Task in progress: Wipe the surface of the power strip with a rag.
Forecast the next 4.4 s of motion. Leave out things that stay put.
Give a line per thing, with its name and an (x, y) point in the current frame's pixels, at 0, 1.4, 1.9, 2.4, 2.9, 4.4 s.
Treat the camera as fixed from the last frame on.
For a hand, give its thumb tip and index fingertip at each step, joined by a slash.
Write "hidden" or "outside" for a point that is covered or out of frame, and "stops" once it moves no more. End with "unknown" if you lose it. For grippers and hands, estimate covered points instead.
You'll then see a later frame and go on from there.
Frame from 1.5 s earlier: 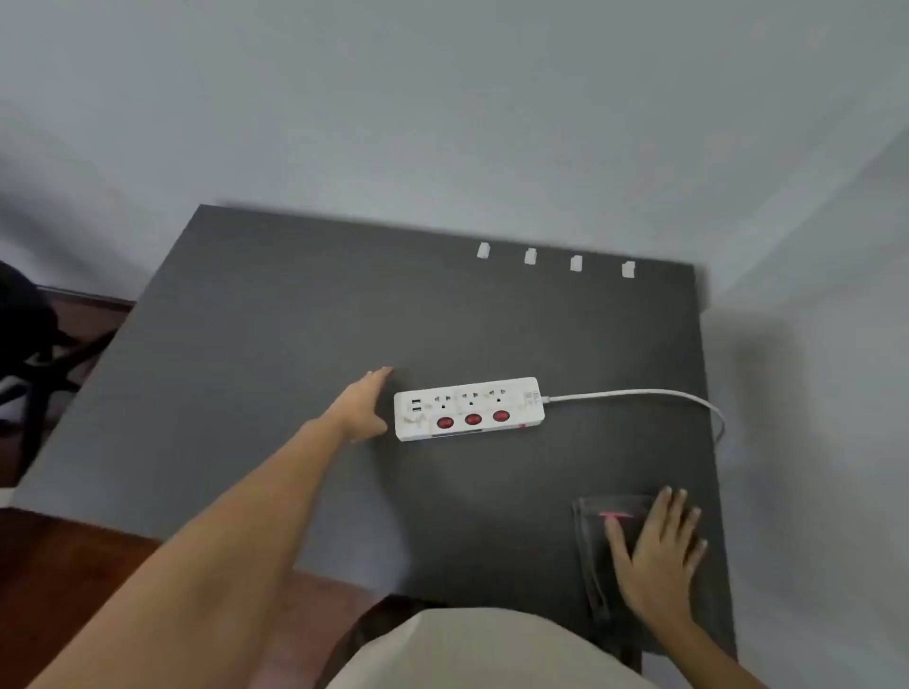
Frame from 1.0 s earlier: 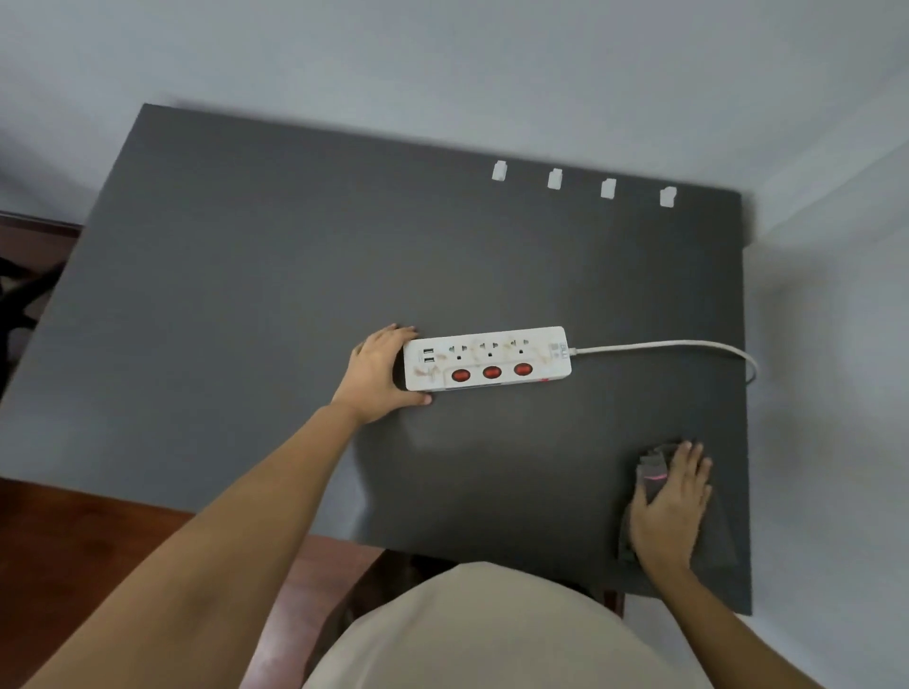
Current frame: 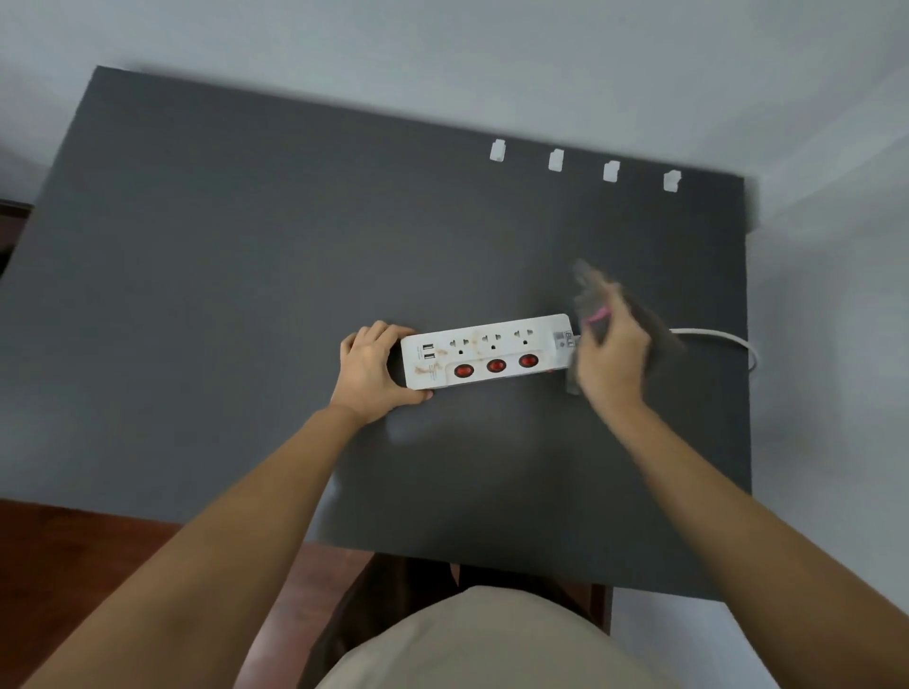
gray rag: (622, 330) (464, 390) (466, 380) (504, 380) (522, 390) (497, 374)
right hand: (586, 326)/(594, 282) (443, 431)/(407, 392) (448, 418)/(411, 368) (496, 412)/(472, 363) (491, 409)/(498, 350) (465, 414)/(468, 358)

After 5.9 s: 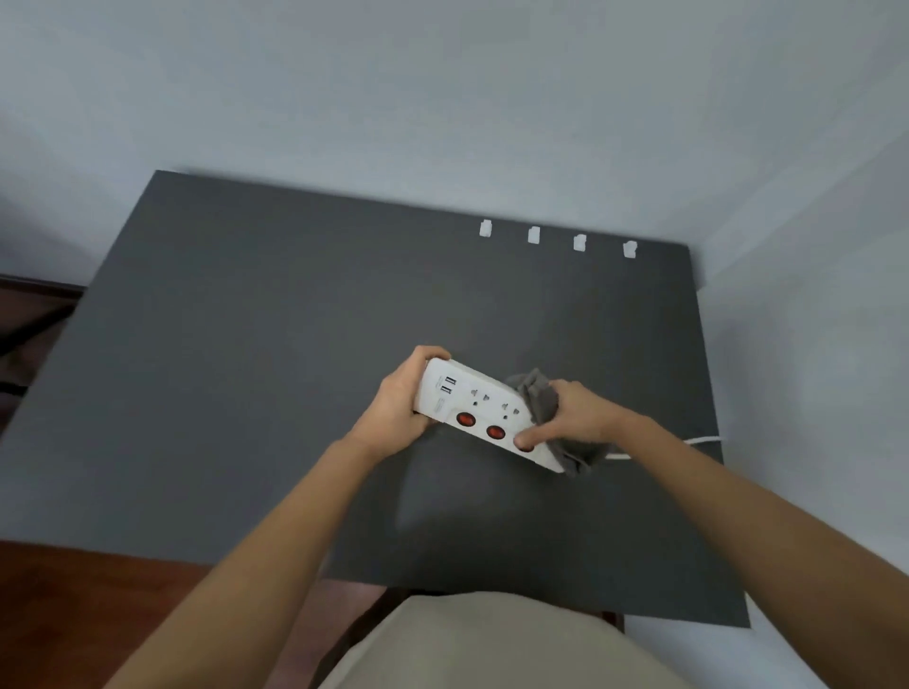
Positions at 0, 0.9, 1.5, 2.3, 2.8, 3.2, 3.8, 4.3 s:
white power strip with red switches: (494, 416) (513, 371) (568, 261) (542, 303) (528, 327) (520, 316) (460, 280) (449, 274)
gray rag: (557, 419) (498, 336) (547, 341) (566, 279) (600, 322) (625, 327) (678, 332) (657, 325)
white power cable: (685, 443) (685, 443) (685, 443) (685, 443) (685, 443) (727, 362) (638, 304) (612, 299)
left hand: (442, 414)/(449, 364) (447, 299)/(440, 343) (505, 275)/(508, 295) (457, 273)/(468, 315) (431, 278)/(435, 327) (422, 258)/(434, 296) (401, 242)/(407, 259) (423, 290)/(397, 259)
right hand: (513, 440)/(521, 415) (478, 346)/(488, 332) (544, 319)/(505, 318) (544, 281)/(534, 248) (584, 281)/(583, 280) (633, 274)/(646, 329) (664, 286)/(672, 308) (645, 285)/(657, 294)

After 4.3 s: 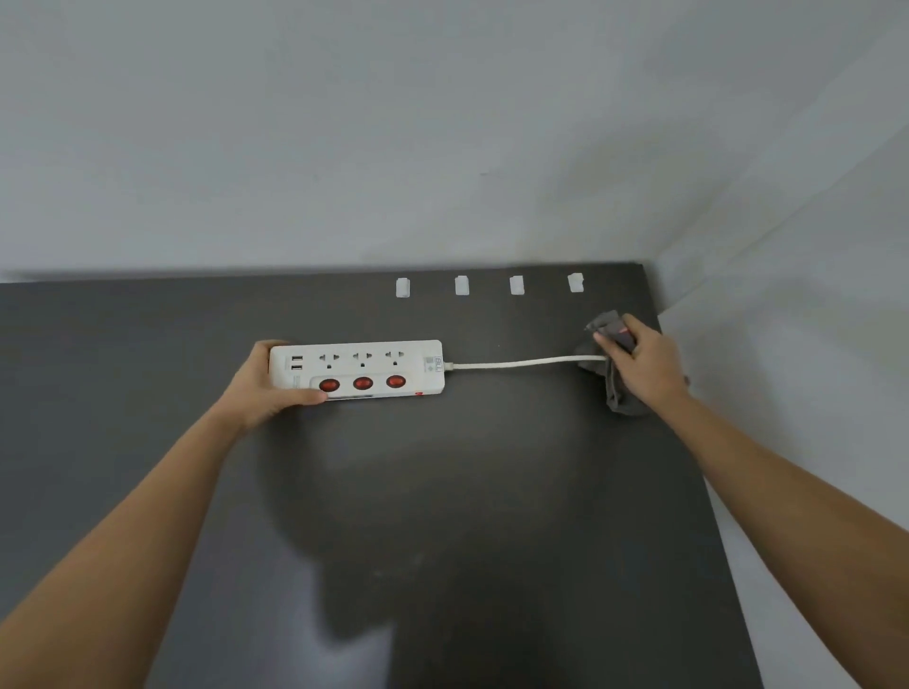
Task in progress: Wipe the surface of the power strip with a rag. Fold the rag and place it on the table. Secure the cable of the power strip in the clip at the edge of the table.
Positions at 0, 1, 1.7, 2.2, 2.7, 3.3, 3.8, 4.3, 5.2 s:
white power strip with red switches: (358, 369) (379, 377) (379, 377) (379, 377) (379, 377) (316, 361) (203, 321) (206, 321) (214, 316)
gray rag: (619, 364) (480, 447) (420, 530) (411, 622) (425, 627) stops
white power cable: (561, 359) (596, 381) (596, 381) (596, 381) (596, 381) (544, 362) (469, 305) (478, 301) (469, 293)
left hand: (326, 400)/(296, 353) (465, 455)/(458, 477) (364, 631)/(386, 569) outside/(380, 672) (464, 415)/(452, 431) (461, 369)/(457, 354) (373, 312)/(354, 316) (372, 290)/(353, 296) (445, 285)/(442, 283)
right hand: (597, 336)/(612, 344) (555, 418)/(536, 441) (447, 600)/(442, 540) outside/(439, 632) (605, 407)/(611, 386) (565, 368)/(559, 363) (447, 309)/(443, 306) (402, 276)/(407, 281) (463, 278)/(462, 283)

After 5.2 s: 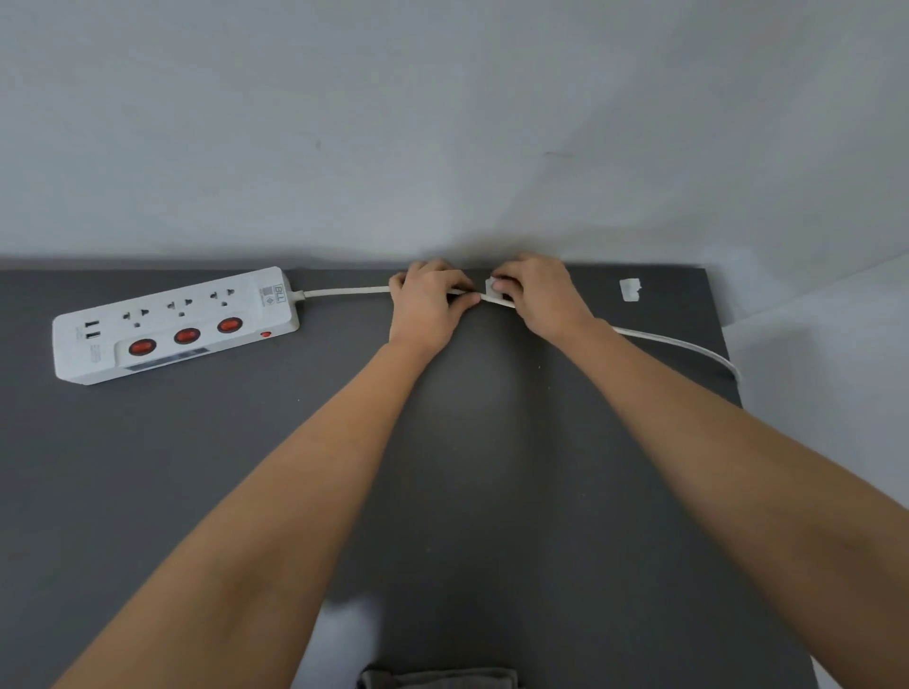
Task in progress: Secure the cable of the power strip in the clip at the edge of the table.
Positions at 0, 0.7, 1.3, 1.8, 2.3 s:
white power cable: (508, 304) (548, 292) (585, 290) (589, 288) (542, 284)
left hand: (476, 290)/(471, 287) (544, 286)/(532, 284) (607, 292)/(600, 285) (608, 284)/(597, 281) (513, 284)/(471, 252)
right hand: (498, 283)/(495, 287) (562, 283)/(562, 285) (640, 287)/(634, 278) (634, 273)/(626, 277) (639, 306)/(652, 271)

